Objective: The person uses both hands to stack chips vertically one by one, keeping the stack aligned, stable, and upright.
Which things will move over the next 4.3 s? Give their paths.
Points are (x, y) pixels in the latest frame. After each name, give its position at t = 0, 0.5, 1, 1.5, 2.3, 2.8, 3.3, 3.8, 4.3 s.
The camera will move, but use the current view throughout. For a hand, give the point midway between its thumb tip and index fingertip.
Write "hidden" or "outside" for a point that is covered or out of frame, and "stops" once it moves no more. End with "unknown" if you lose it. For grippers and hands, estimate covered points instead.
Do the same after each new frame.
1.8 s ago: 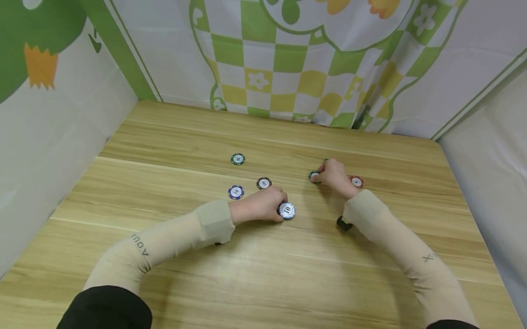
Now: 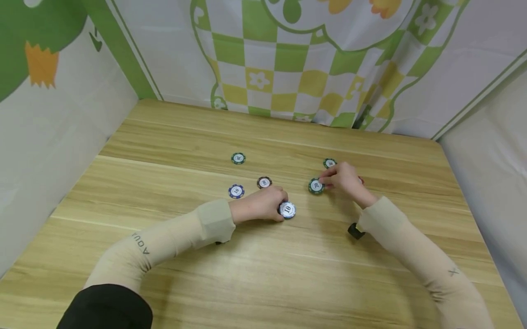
green poker chip: (316, 186) (313, 193) (305, 198) (297, 204) (291, 207) stops
right hand: (311, 179) (308, 185) (302, 191) (294, 197) (289, 201) (287, 203) stops

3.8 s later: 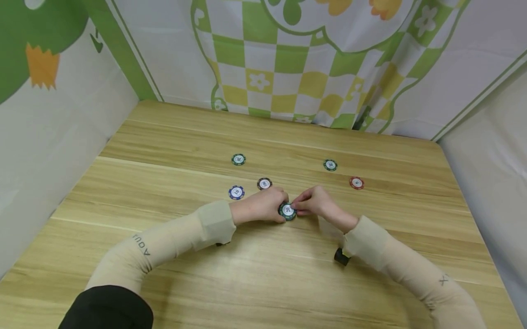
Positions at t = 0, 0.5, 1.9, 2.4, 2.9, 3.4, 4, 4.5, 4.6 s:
right hand: (285, 205) (285, 205) (302, 189) (322, 179) (335, 174) (345, 176) (345, 183) stops

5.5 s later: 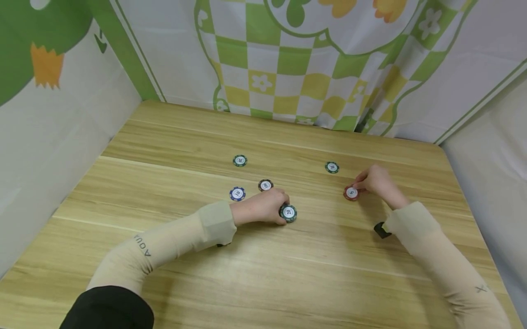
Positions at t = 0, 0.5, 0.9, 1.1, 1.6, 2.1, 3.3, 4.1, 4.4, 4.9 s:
red poker chip: (352, 193) (342, 196) (334, 199) (329, 199) (317, 202) (305, 206) (292, 211) stops
right hand: (345, 185) (336, 188) (329, 192) (326, 193) (314, 196) (303, 199) (290, 206) stops

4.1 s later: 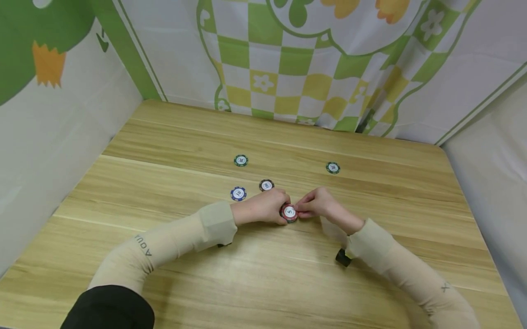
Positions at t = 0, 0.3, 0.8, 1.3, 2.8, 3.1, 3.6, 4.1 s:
right hand: (289, 207) (289, 207) (289, 206) (301, 190) (327, 161) (327, 162) (324, 170) (324, 170)

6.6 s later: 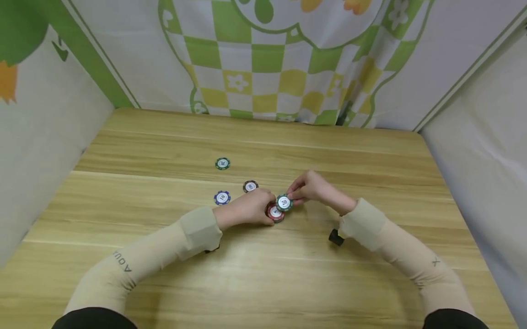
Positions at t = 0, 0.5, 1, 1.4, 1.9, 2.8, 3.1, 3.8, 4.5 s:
green poker chip: (283, 203) (279, 208) (277, 211) stops
right hand: (281, 196) (278, 200) (274, 203) (274, 204) stops

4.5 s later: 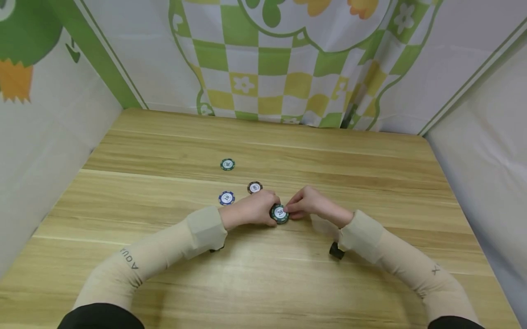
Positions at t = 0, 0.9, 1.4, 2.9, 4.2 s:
black poker chip: (255, 187) (255, 187) (255, 187) (257, 191) (273, 202)
left hand: (270, 218) (259, 186) (250, 182) (252, 185) (264, 197)

